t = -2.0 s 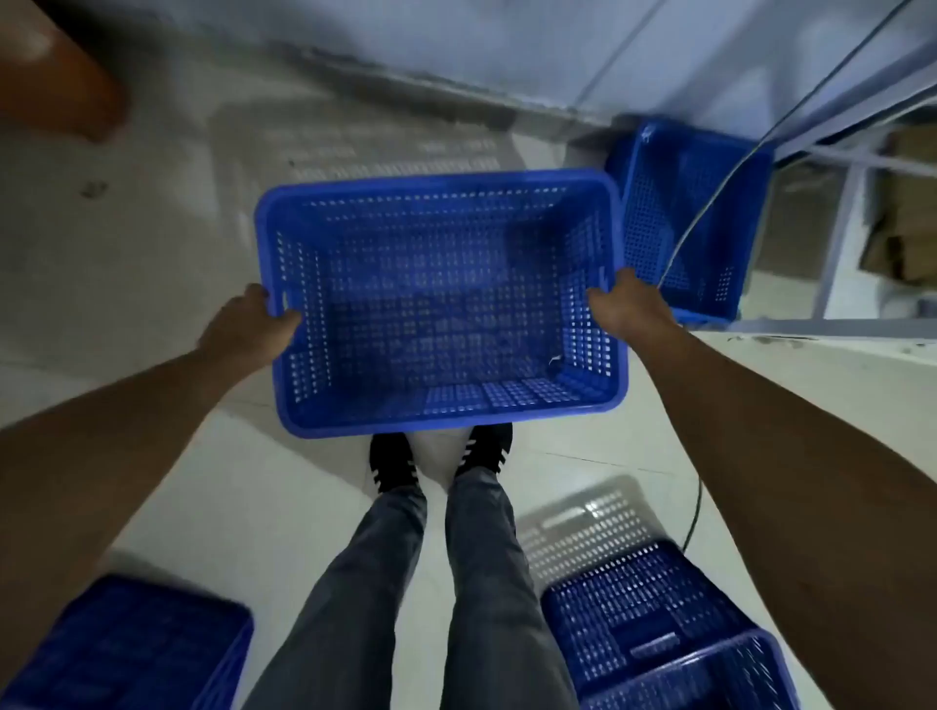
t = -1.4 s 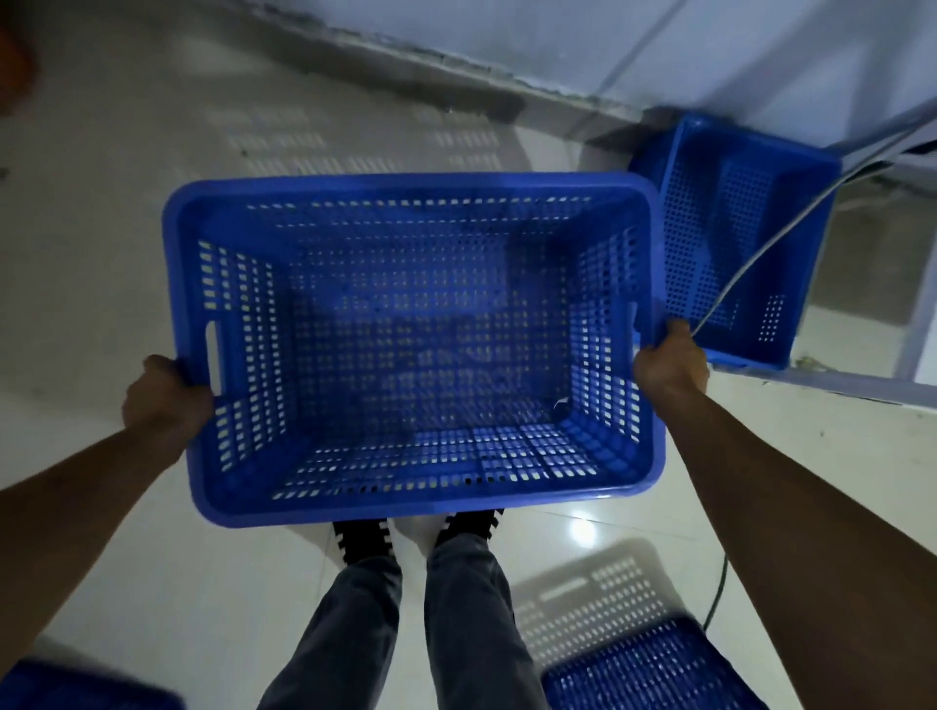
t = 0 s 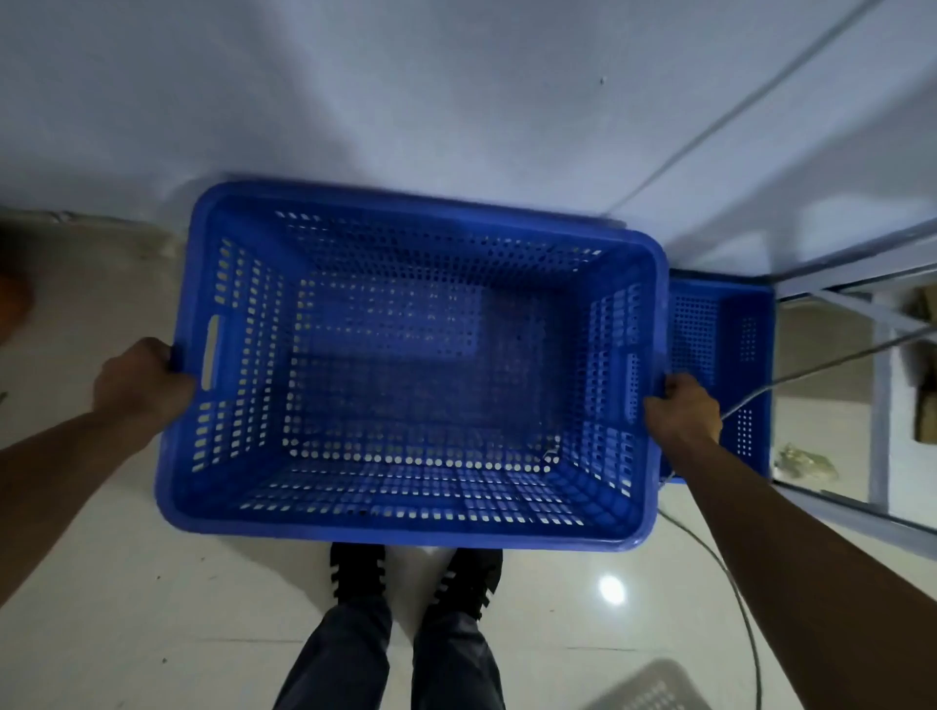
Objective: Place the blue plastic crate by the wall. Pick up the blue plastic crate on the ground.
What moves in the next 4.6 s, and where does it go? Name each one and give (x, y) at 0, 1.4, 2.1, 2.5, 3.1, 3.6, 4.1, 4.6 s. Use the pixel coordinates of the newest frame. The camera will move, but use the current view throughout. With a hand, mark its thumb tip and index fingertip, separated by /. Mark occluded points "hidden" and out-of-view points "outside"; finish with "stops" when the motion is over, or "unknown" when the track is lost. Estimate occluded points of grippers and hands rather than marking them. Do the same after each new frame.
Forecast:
blue perforated plastic crate: (414, 369) (382, 397) (446, 276) stops
left hand: (183, 384)/(176, 380) (211, 241)/(185, 196) unknown
right hand: (653, 403)/(659, 388) (629, 251)/(646, 217) unknown

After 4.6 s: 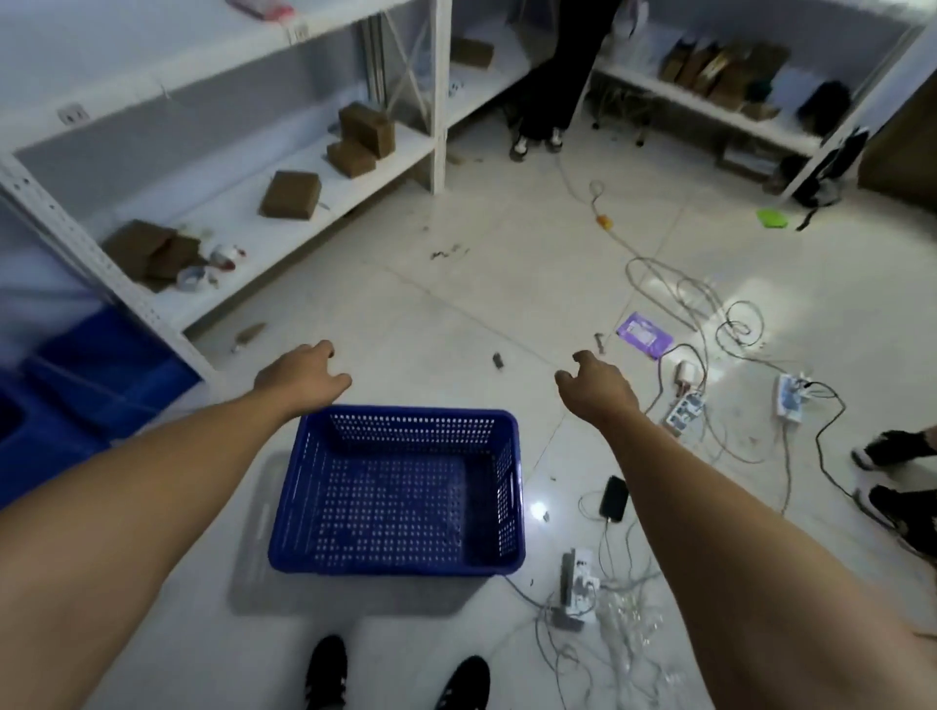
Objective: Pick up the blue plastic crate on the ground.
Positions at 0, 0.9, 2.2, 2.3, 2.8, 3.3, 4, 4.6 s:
blue perforated plastic crate: (403, 492) (404, 491) (354, 349) (334, 301) hidden hidden hidden hidden
left hand: (348, 375)/(330, 352) (319, 495)/(292, 488) (179, 315)/(167, 325) (135, 244)/(116, 263) outside unknown
right hand: (564, 372)/(580, 358) (509, 496)/(520, 496) (554, 333)/(556, 325) (573, 279)/(576, 273) outside outside outside outside

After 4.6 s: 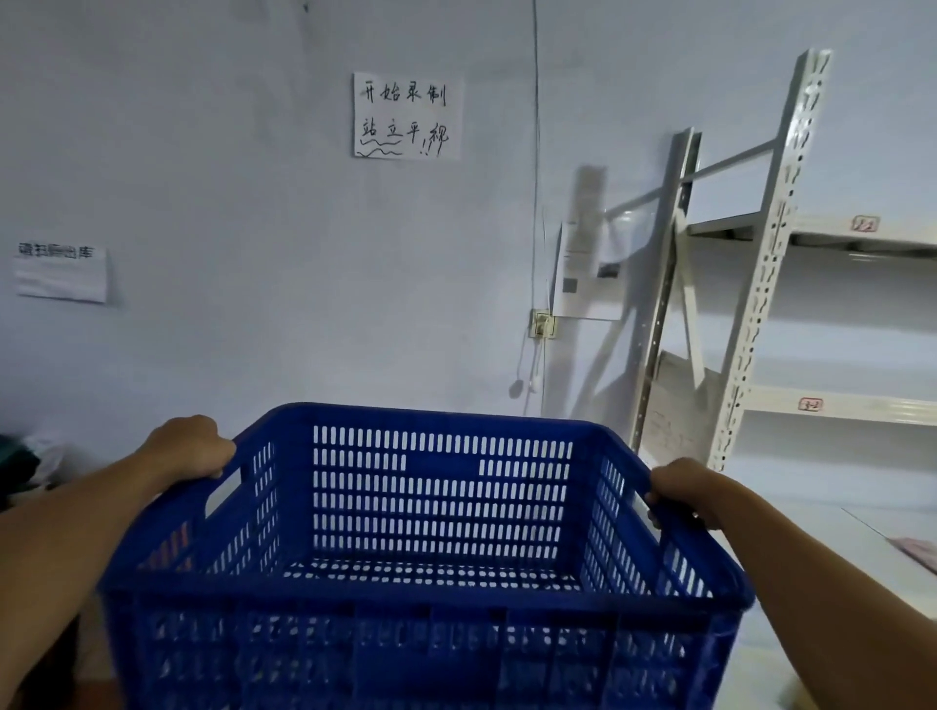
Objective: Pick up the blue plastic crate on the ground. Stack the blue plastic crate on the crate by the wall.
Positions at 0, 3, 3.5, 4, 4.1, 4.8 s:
blue perforated plastic crate: (429, 571) (402, 627) (398, 623) (402, 633) (402, 613) (403, 609)
right hand: (665, 500)/(656, 504) (511, 619)/(514, 611) (506, 615)/(518, 603) (508, 617)/(517, 605) (507, 617)/(517, 602) (409, 656)/(411, 674)

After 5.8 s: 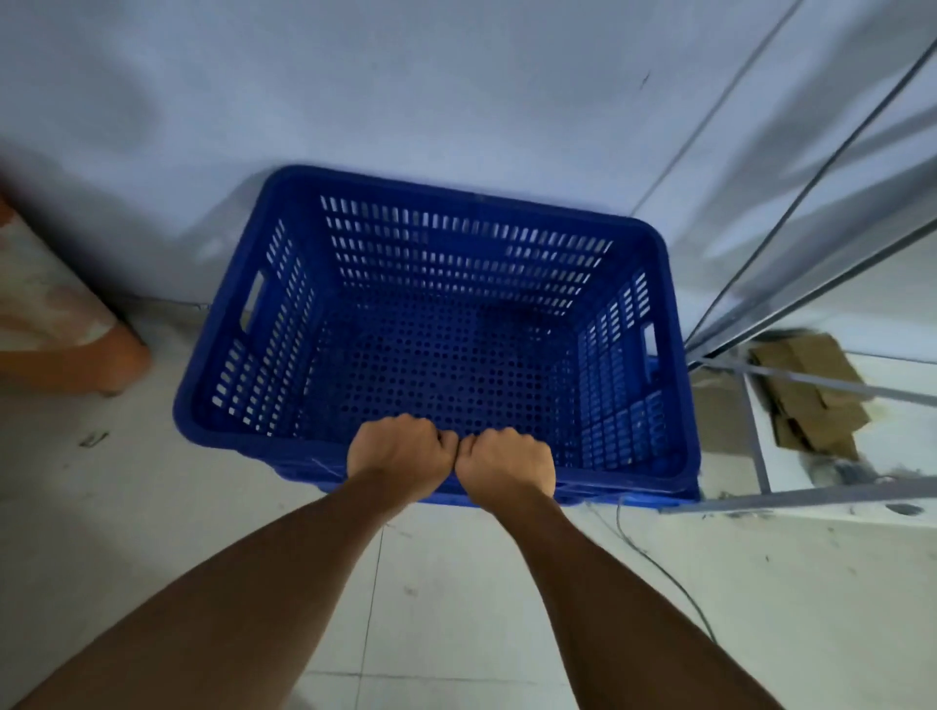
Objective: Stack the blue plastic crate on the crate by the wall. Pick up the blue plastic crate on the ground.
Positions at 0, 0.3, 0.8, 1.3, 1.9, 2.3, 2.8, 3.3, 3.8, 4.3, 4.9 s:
blue perforated plastic crate: (444, 344) (439, 340) (442, 337) (449, 344) (448, 335) (448, 342) (412, 447) (412, 447) (412, 447) hidden hidden
left hand: (437, 425)/(417, 458) (444, 430)/(418, 467) (446, 414)/(418, 455) (432, 421)/(417, 453) (450, 415)/(420, 447) (437, 407)/(398, 444) unknown
right hand: (478, 437)/(478, 462) (478, 445)/(479, 456) (472, 426)/(479, 456) (477, 439)/(477, 455) (470, 424)/(483, 462) (462, 407)/(483, 403) unknown

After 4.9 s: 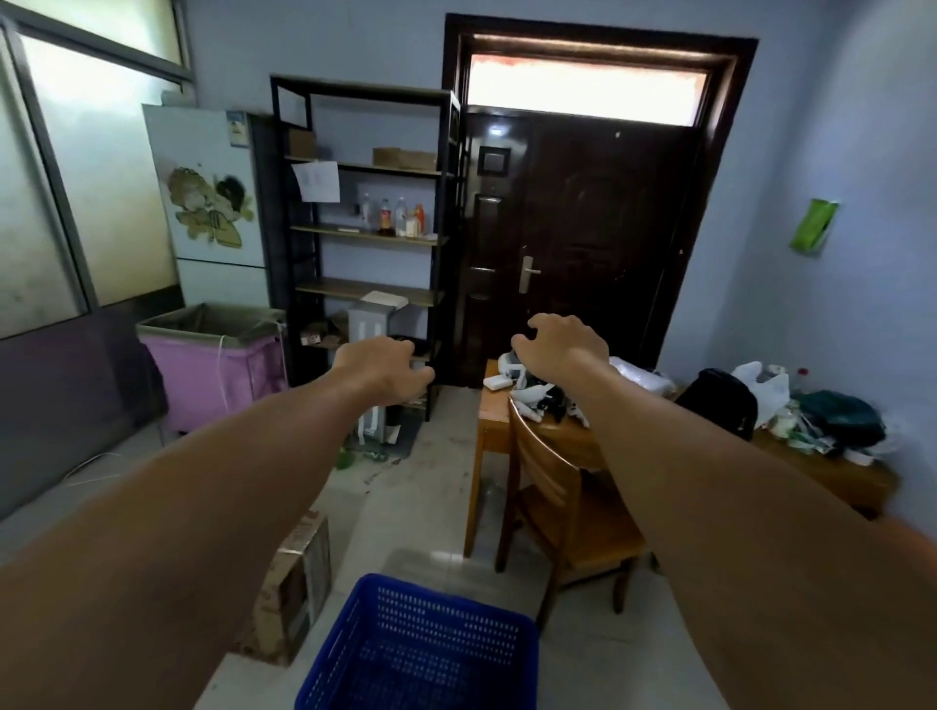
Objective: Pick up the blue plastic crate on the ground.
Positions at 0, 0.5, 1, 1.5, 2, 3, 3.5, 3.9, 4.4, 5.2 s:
blue perforated plastic crate: (425, 659) (425, 659) (425, 659) (424, 643) (423, 678) (409, 515) (413, 395) (420, 345) (501, 354) outside
left hand: (433, 363)/(407, 351) (422, 399)/(404, 392) (417, 483)/(400, 482) (374, 595)/(355, 599) (335, 647)/(322, 647) (321, 477)/(309, 478) (300, 350)/(291, 351) (297, 277)/(291, 280) (397, 271)/(392, 270) (863, 389)/(856, 390)
right hand: (522, 335)/(532, 330) (502, 380)/(514, 376) (492, 479)/(501, 477) (502, 627)/(512, 635) (513, 698)/(541, 689) (519, 508)/(530, 512) (544, 372)/(552, 378) (580, 302)/(586, 309) (700, 332)/(708, 336) unknown

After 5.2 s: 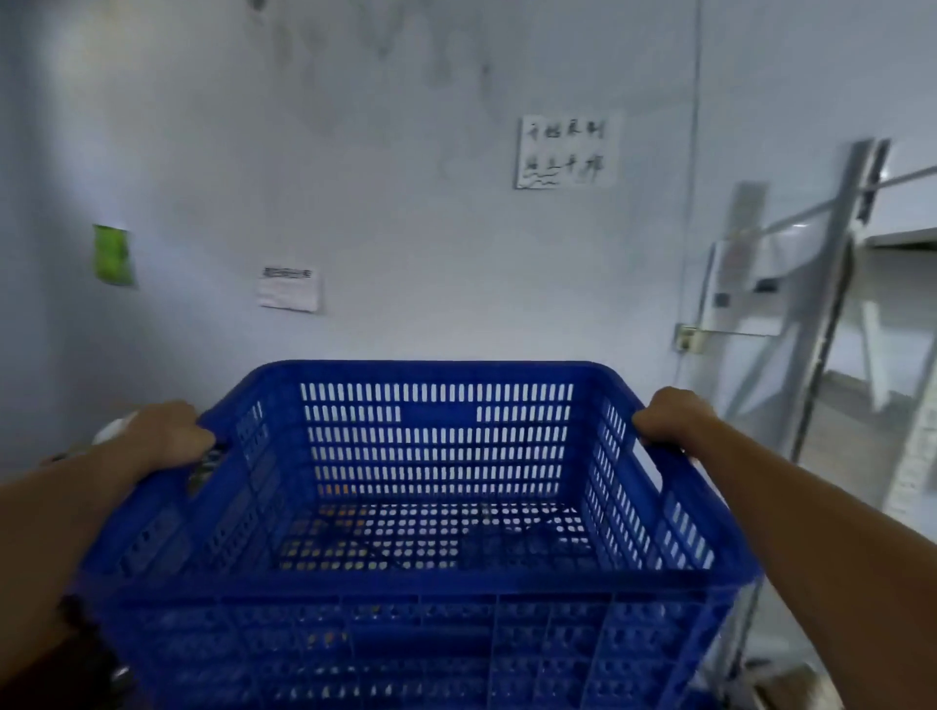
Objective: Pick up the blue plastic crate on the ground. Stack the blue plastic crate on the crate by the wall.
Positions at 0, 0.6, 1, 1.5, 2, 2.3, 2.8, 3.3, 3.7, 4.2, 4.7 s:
blue perforated plastic crate: (425, 534) (544, 475) (566, 477) (554, 498) (547, 530) (553, 520) (551, 517) (553, 516) (555, 512) stops
left hand: (203, 450)/(197, 455) (428, 402)/(420, 402) (470, 415)/(464, 415) (468, 463)/(465, 463) (445, 506)/(435, 506) (466, 484)/(460, 483) (468, 480)/(463, 479) (489, 505)/(483, 504) (555, 528)/(545, 542) stops
right hand: (643, 431)/(651, 435) (708, 431)/(714, 432) (695, 451)/(702, 452) (660, 486)/(666, 488) (654, 508)/(661, 514) (655, 510)/(663, 517) (654, 509)/(664, 513) (622, 524)/(633, 522) (573, 531)/(583, 554) stops

